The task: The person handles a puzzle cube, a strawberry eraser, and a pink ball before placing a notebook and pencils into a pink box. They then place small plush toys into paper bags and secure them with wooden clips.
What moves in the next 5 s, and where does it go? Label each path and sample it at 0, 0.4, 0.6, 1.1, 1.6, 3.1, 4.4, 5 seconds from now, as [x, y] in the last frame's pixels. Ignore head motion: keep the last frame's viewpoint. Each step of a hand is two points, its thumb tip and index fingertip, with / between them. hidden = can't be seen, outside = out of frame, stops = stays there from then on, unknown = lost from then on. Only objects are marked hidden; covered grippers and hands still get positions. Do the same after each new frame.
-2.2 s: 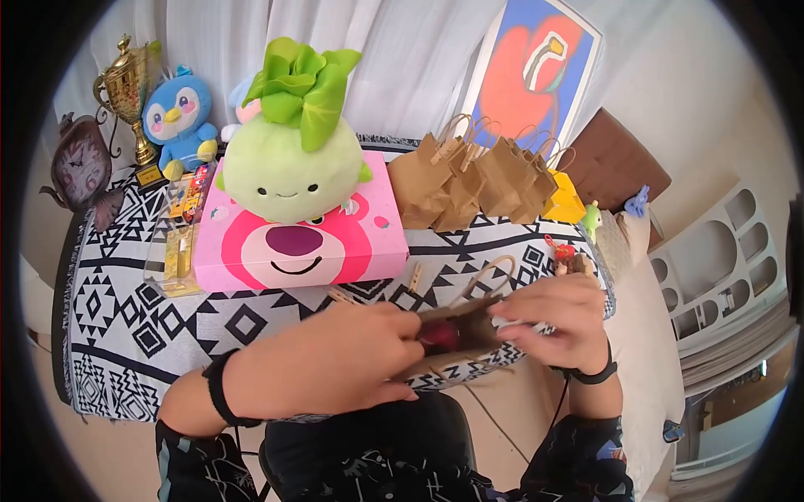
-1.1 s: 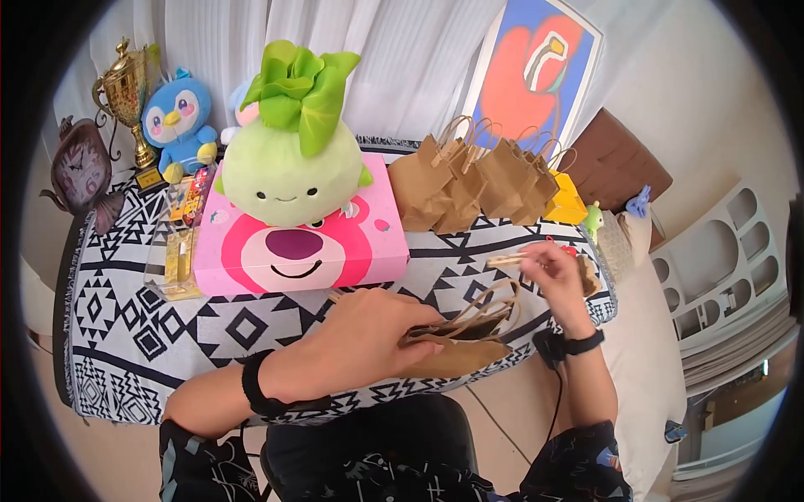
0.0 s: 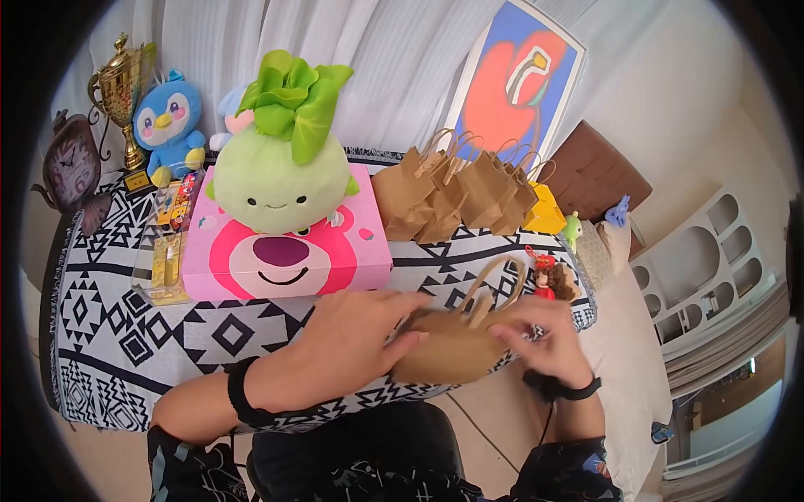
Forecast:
brown paper bag: [448, 348] [516, 209] [485, 199] [466, 199] stops
brown paper bag: [485, 191] [485, 191] [492, 191] [505, 192] [499, 276] [451, 334] [442, 330] [393, 306]
small plush doll in red: [544, 277] [544, 277] hidden hidden hidden [538, 280] [427, 337] hidden
left hand: [420, 340]/[423, 316] [411, 336]/[414, 305] [414, 340]/[415, 310] [419, 348]/[415, 319] [422, 340]/[460, 274] [428, 377]/[386, 369] [417, 377]/[419, 316] [385, 273]/[395, 235]
right hand: [497, 331]/[499, 325] [546, 208]/[553, 217] [502, 190]/[505, 198] [503, 186]/[509, 182] [532, 291]/[539, 286] [530, 278]/[544, 275] [494, 324]/[494, 306] [492, 292]/[480, 288]

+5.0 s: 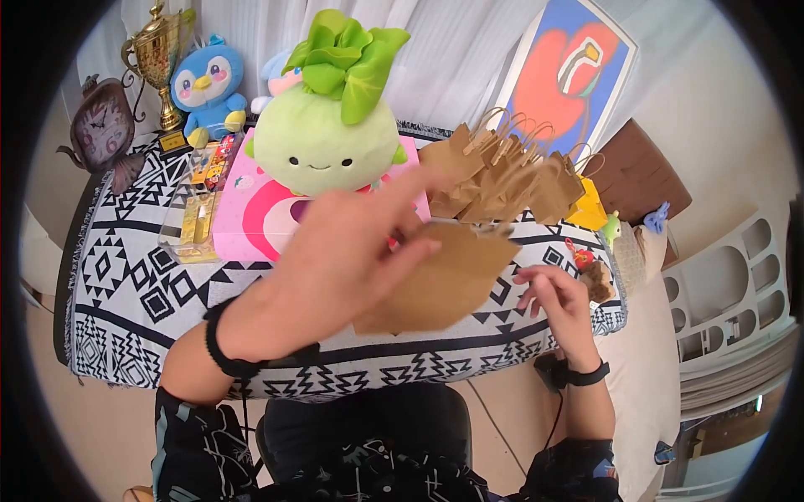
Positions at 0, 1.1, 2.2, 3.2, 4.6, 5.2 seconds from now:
brown paper bag: [440, 279] [455, 259] [471, 307] [528, 285] [536, 185] [536, 185]
brown paper bag: [555, 190] [555, 190] [555, 190] [555, 190] [560, 268] [487, 343]
wooden clip: hidden [496, 277] [547, 159] stops
left hand: [431, 244]/[446, 205] [430, 238]/[424, 235] [451, 299]/[448, 293] [461, 305]/[481, 258] [451, 303]/[467, 247] [450, 368]/[466, 340]
right hand: [534, 279]/[521, 274] [521, 284]/[523, 272] [521, 315]/[555, 271] [579, 273]/[582, 272] [593, 288]/[594, 287] [501, 369]/[504, 342]

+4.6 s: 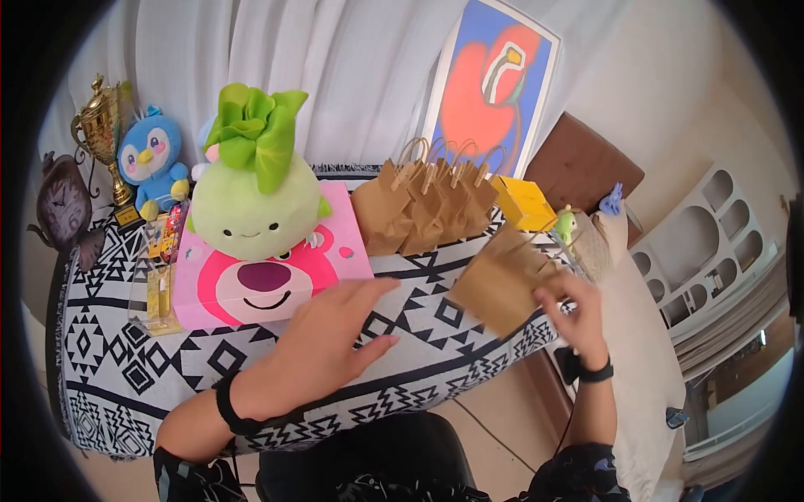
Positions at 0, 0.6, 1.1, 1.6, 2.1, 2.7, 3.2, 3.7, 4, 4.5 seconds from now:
brown paper bag: [505, 281] [442, 371] [442, 377] [431, 372] [432, 374] [427, 373] [420, 383] [419, 380] [425, 366] [438, 373]
brown plush keychain with red top: [557, 281] [557, 281] [557, 281] [557, 281] [547, 267] [597, 281] [449, 371] [425, 379] [416, 372] [416, 372]
left hand: [392, 341]/[394, 286] [405, 400]/[413, 373] [402, 425]/[394, 394] [399, 382]/[372, 373] [412, 393]/[407, 357] [407, 393]/[396, 359] [395, 399]/[380, 369] [407, 393]/[394, 355] [401, 402]/[383, 350] [404, 383]/[394, 358]
right hand: [541, 294]/[542, 292] [458, 392]/[455, 367] [475, 393]/[473, 377] [486, 396]/[487, 368] [541, 277]/[558, 267] [574, 318]/[612, 242] [451, 395]/[430, 344] [425, 368]/[429, 359] [513, 398]/[526, 359] [452, 387]/[468, 372]

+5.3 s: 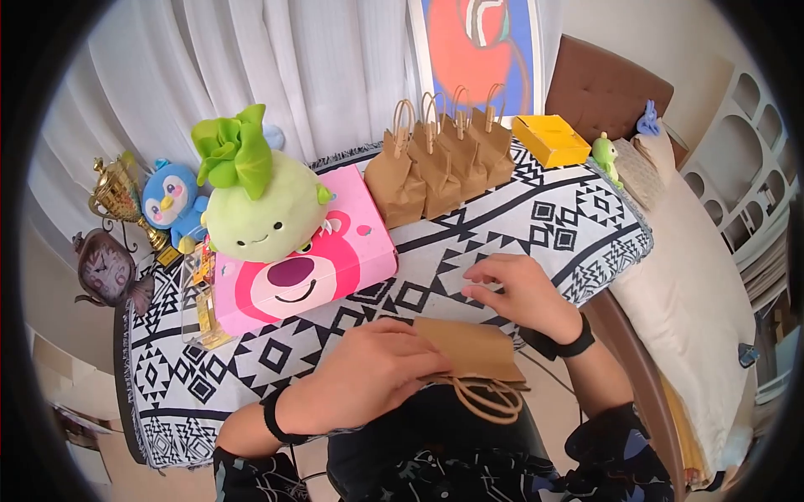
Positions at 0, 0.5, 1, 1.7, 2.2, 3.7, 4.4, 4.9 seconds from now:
brown paper bag: [467, 353] [465, 396] [202, 249] [407, 303] [425, 308] [350, 327] [292, 361] [293, 366]
left hand: [426, 382]/[447, 366] [431, 437]/[449, 412] [134, 255]/[123, 242] [381, 298]/[390, 275] [421, 311]/[389, 250] [360, 354]/[329, 339] [306, 384]/[281, 377] [309, 390]/[286, 377]
right hand: [468, 287]/[472, 275] [457, 325]/[447, 308] [363, 414]/[336, 373] [454, 339]/[445, 313] [479, 315]/[479, 284] [485, 317]/[486, 289] [432, 264]/[413, 239] [395, 229]/[390, 214]

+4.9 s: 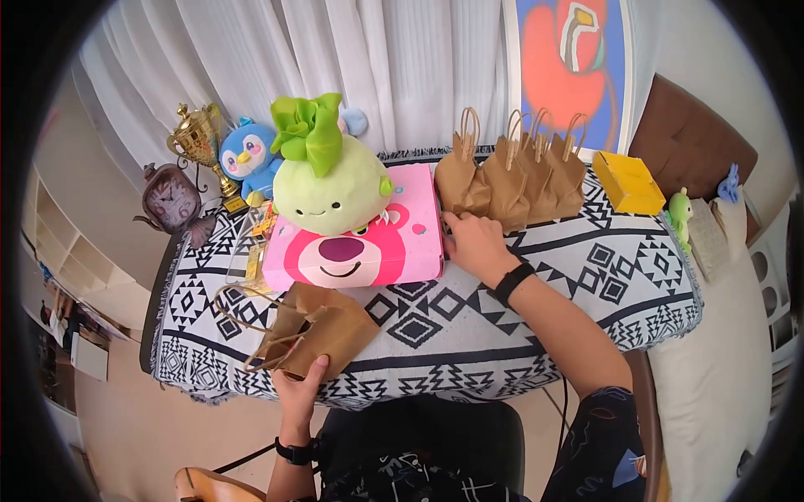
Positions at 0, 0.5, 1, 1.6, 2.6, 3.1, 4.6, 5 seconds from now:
brown paper bag: [317, 333] [339, 329] [349, 331] [368, 327] [415, 357] [629, 188] [576, 164] [576, 164]
wooden clip: hidden hidden [469, 242] [475, 283] [428, 322] [428, 322] hidden hidden
green vegetable plush: [328, 179] [328, 179] [328, 179] [328, 179] [328, 179] [328, 179] [320, 138] [293, 108]
left hand: [322, 357]/[307, 340] [335, 360]/[314, 335] [337, 362]/[310, 327] [337, 331]/[329, 318] [373, 350]/[373, 328] [309, 277]/[310, 257] [268, 156]/[262, 139] [216, 128]/[245, 114]
right hand: [450, 236]/[449, 220] [449, 233]/[449, 230] [482, 251]/[480, 239] [488, 277]/[491, 259] [444, 340]/[449, 325] [653, 179]/[657, 188] [348, 143]/[375, 112] [328, 109]/[361, 85]

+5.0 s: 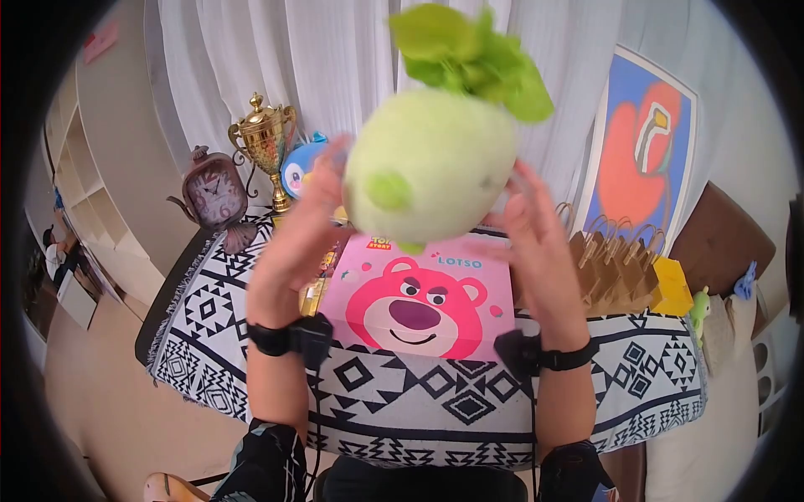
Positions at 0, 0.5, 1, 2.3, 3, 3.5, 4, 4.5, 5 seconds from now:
green vegetable plush: [431, 163] [431, 168] [437, 180] [460, 202] stops
left hand: [345, 155]/[357, 142] [402, 230]/[377, 139] [381, 173]/[391, 165] [184, 165]/[194, 145] [236, 168]/[237, 149] [320, 212]/[303, 205] [340, 249]/[326, 248] [332, 261]/[327, 242] [326, 256]/[323, 243]
right hand: [504, 197]/[506, 164] [488, 211]/[517, 156] [466, 233]/[509, 165] [467, 177]/[480, 167] [457, 197]/[482, 160] [496, 323]/[509, 303] [500, 319]/[509, 308] [504, 317]/[509, 307] [488, 348]/[499, 304]

